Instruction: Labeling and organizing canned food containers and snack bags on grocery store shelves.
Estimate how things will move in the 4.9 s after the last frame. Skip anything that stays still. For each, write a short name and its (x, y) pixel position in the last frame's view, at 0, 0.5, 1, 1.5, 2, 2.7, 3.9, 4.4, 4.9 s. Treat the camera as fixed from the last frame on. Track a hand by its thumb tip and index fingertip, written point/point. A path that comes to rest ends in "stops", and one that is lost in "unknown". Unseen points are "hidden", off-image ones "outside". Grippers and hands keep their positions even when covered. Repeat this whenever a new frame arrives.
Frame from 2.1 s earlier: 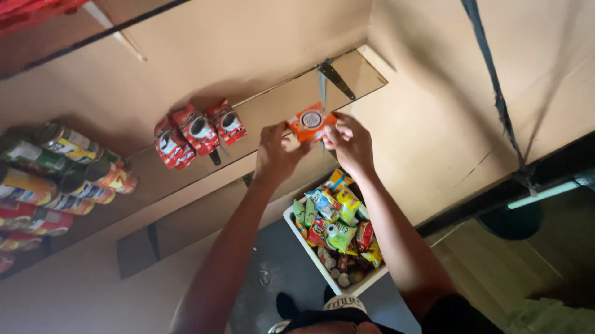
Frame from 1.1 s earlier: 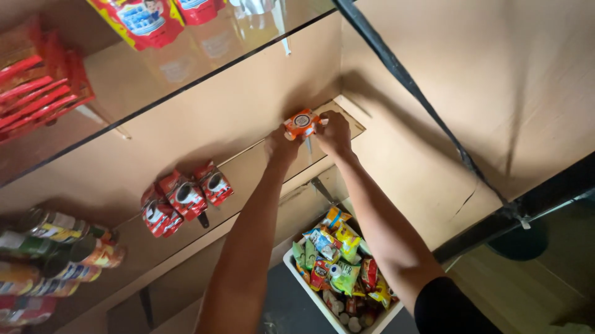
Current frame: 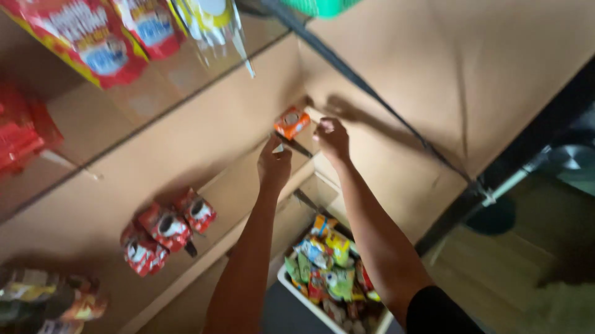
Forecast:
roll of white price labels: (332, 277) (332, 277) (332, 277) (332, 277) (332, 277) (332, 277) (363, 280) (365, 284) (370, 298)
left hand: (287, 148)/(281, 138) outside outside outside outside outside (366, 303)/(359, 293) (376, 312)/(369, 311) outside
right hand: (317, 129)/(320, 121) outside/(384, 330) outside outside outside outside (405, 329)/(407, 326) (400, 328)/(400, 326) outside/(386, 331)

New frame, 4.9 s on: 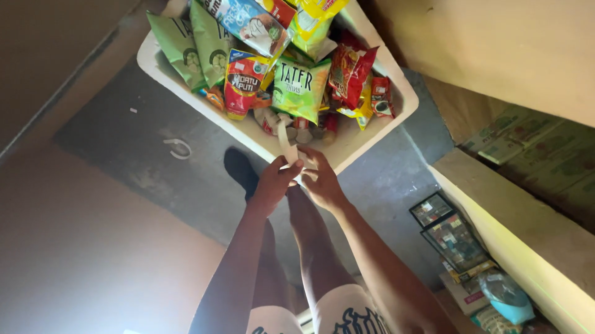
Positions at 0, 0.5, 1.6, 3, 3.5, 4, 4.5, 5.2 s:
roll of white price labels: (292, 164) (293, 173) (269, 156) (273, 109) (264, 109) (273, 117) (295, 146) (271, 183)
blue and yellow milk can: hidden hidden hidden hidden hidden (318, 109) (327, 149) (281, 195)
left hand: (298, 162)/(299, 161) (292, 172)/(299, 174) (271, 149)/(277, 157) (280, 129)/(268, 133) (276, 126)/(266, 133) (278, 131)/(265, 136) (282, 134)/(281, 143) (267, 160)/(275, 164)
right hand: (301, 176)/(303, 147) (303, 160)/(299, 149) (311, 103)/(335, 86) (287, 93)/(284, 77) (277, 105)/(282, 74) (335, 116)/(338, 96) (355, 148)/(340, 130) (282, 197)/(309, 193)

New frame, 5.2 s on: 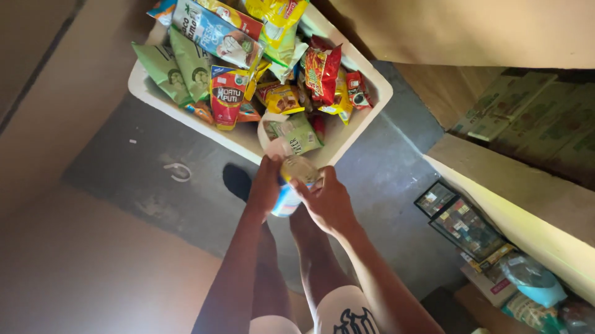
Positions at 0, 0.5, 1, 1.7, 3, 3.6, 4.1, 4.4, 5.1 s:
roll of white price labels: (277, 149) (315, 250) outside hidden hidden hidden hidden hidden hidden
blue and yellow milk can: (293, 186) (281, 308) outside hidden hidden hidden hidden hidden hidden
left hand: (276, 159)/(284, 162) (301, 261)/(315, 250) outside unknown
right hand: (293, 183)/(316, 179) (318, 283)/(283, 238) outside unknown

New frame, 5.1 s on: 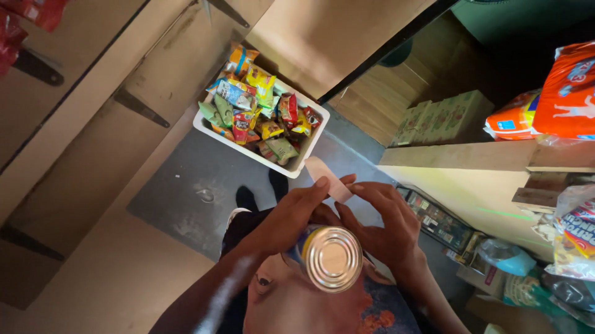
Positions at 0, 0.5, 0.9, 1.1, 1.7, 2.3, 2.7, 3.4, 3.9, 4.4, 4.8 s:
roll of white price labels: (336, 190) (330, 200) (321, 197) (323, 197) (325, 198) (324, 204) (324, 204) (326, 206) stops
blue and yellow milk can: (325, 255) (320, 262) (317, 257) (316, 259) (311, 262) (307, 268) (309, 268) (309, 268) (311, 272) stops
left hand: (322, 181)/(353, 184) (324, 191)/(335, 222) (321, 188)/(328, 228) (321, 187)/(328, 228) (311, 186)/(326, 224) (317, 192)/(325, 235) (320, 194)/(328, 232) (323, 195)/(324, 237) (323, 199)/(324, 240) (320, 197)/(321, 238) (318, 200)/(322, 239)
right hand: (340, 202)/(359, 186) (336, 215)/(339, 191) (334, 212)/(336, 196) (333, 211)/(333, 193) (330, 216)/(335, 189) (329, 223)/(339, 199) (329, 222)/(331, 202) (330, 224)/(339, 202) (329, 227)/(337, 207) (329, 225)/(333, 203) (331, 228)/(330, 210)

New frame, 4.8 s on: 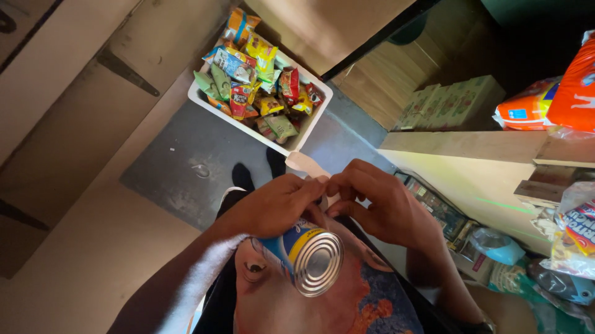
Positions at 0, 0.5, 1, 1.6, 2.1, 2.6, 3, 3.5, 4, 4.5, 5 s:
roll of white price labels: (328, 190) (327, 192) (327, 191) (324, 191) (322, 188) (323, 188) (322, 192) (323, 194) (320, 193) (317, 186) (311, 188)
blue and yellow milk can: (303, 257) (302, 254) (299, 252) (299, 254) (295, 249) (296, 249) (293, 250) (295, 248) (290, 247) (289, 240) (287, 235)
left hand: (323, 180)/(322, 222) (325, 176)/(322, 222) (323, 177)/(324, 216) (320, 176)/(327, 210) (321, 174)/(318, 215) (321, 172)/(321, 212) (317, 174)/(314, 213) (322, 176)/(319, 213) (319, 176)/(322, 209) (315, 167)/(312, 207) (312, 196)/(317, 205)
right hand: (333, 211)/(334, 193) (334, 208)/(330, 191) (335, 206)/(329, 189) (334, 209)/(327, 189) (328, 209)/(338, 198) (329, 208)/(333, 187) (326, 211)/(330, 184) (337, 199)/(334, 186) (342, 198)/(337, 191) (339, 199)/(340, 193) (336, 173)/(339, 170)

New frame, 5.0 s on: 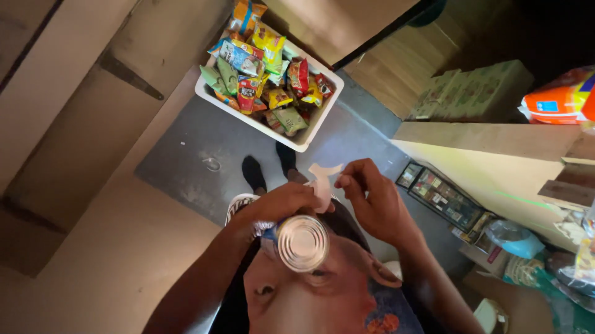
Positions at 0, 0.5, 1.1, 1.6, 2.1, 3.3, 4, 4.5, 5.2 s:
roll of white price labels: (320, 193) (306, 158) (303, 126) (283, 100) (282, 110) (251, 91) hidden hidden hidden
blue and yellow milk can: (297, 242) (292, 196) (284, 160) (272, 160) (280, 161) (255, 157) (213, 202) (197, 213) (196, 221)
left hand: (321, 201)/(327, 209) (299, 169)/(310, 178) (280, 142)/(293, 145) (266, 136)/(279, 138) (271, 142)/(281, 146) (232, 139)/(263, 142) (178, 191)/(199, 171) (155, 197)/(181, 172) (167, 206)/(188, 172)
right hand: (346, 179)/(348, 174) (328, 142)/(327, 145) (313, 111)/(311, 116) (289, 81)/(292, 80) (285, 98)/(290, 95) (302, 118)/(302, 118) (191, 205)/(180, 197) (186, 222)/(189, 207) (192, 198)/(192, 183)

